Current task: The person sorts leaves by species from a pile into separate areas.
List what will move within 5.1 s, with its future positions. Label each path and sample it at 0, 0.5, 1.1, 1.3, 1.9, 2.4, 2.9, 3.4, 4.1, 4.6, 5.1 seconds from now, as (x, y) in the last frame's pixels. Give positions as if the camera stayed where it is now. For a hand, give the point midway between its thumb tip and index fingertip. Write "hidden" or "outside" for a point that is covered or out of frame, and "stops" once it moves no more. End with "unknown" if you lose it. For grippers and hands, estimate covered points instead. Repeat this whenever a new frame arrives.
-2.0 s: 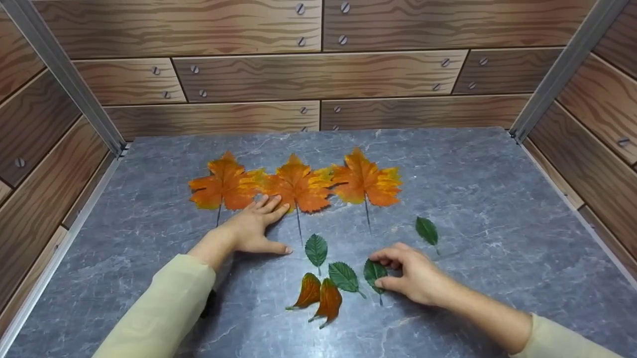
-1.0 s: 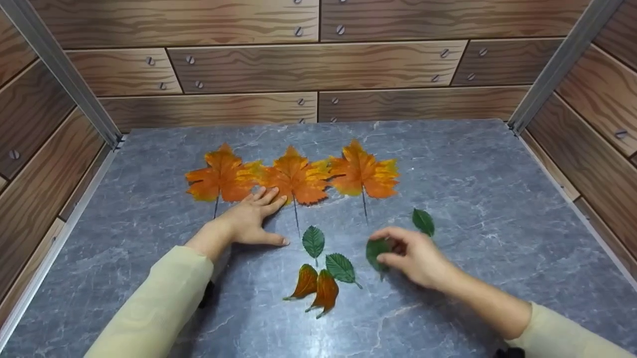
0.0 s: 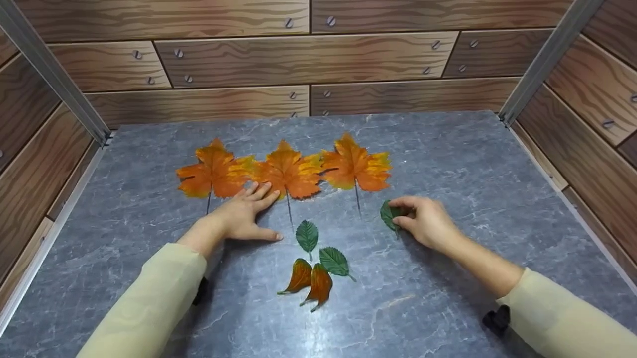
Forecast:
green veined leaf: (334, 262) (334, 262) (334, 262) (334, 262) (334, 262) (334, 262) (334, 262) (335, 261) (336, 260) (340, 259) (348, 234)
right hand: (399, 216) (410, 215) (404, 245) stops

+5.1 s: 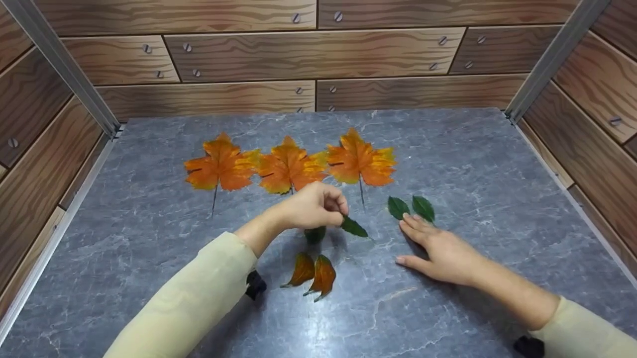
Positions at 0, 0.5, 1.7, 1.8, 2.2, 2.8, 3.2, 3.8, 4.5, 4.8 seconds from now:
green veined leaf: (352, 227) (359, 213) (373, 213) stops
left hand: (353, 224) (365, 204) (374, 211) (373, 212) (373, 211) (340, 210) (325, 221) (325, 226) stops

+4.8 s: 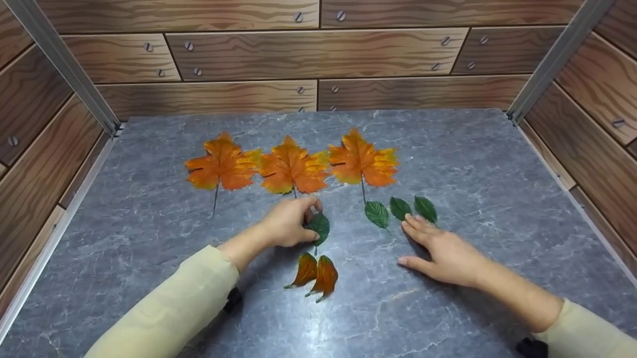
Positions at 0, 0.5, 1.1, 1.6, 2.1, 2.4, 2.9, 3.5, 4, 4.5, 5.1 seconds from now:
green veined leaf: (318, 229) (332, 219) (351, 214) stops
small orange-brown leaf: (306, 268) (306, 268) (306, 268) (306, 268) (306, 268) (306, 268) (306, 268) (306, 268) (307, 272) (282, 254) (231, 232)
left hand: (331, 228) (342, 223) (359, 218) (359, 219) (356, 216) (339, 214) (315, 236) (318, 255) (318, 263) (294, 247) (243, 230)

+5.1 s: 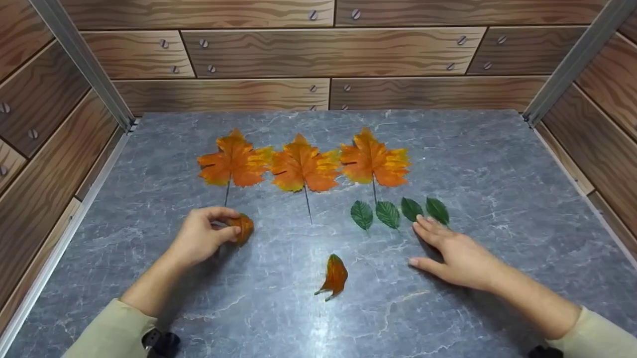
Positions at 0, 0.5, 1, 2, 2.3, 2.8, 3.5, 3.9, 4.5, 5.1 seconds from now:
left hand: (253, 227) (247, 225) (245, 222) (256, 258) stops

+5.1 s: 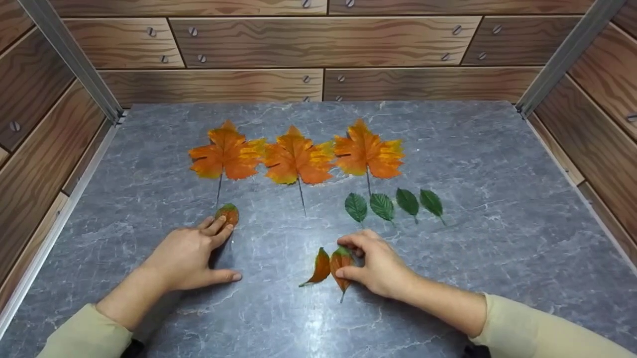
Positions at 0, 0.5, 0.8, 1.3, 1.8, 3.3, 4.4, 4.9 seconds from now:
small orange-brown leaf: (341, 267) (344, 266) (345, 267) (347, 267) (346, 266) (339, 222) (256, 214) (253, 220)
right hand: (345, 259) (350, 259) (350, 262) (352, 263) (352, 260) (346, 219) (271, 209) (268, 214)

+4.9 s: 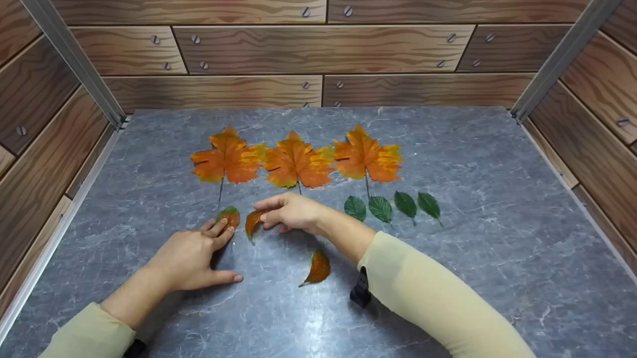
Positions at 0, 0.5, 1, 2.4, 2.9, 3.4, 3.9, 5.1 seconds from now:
curved orange-brown leaf: (318, 267) (318, 267) (318, 267) (318, 264) (318, 265) (319, 255) (301, 222) (281, 220)
right hand: (269, 217) (288, 214) (319, 236) (318, 261) (317, 264) (318, 255) (304, 226) (285, 222)

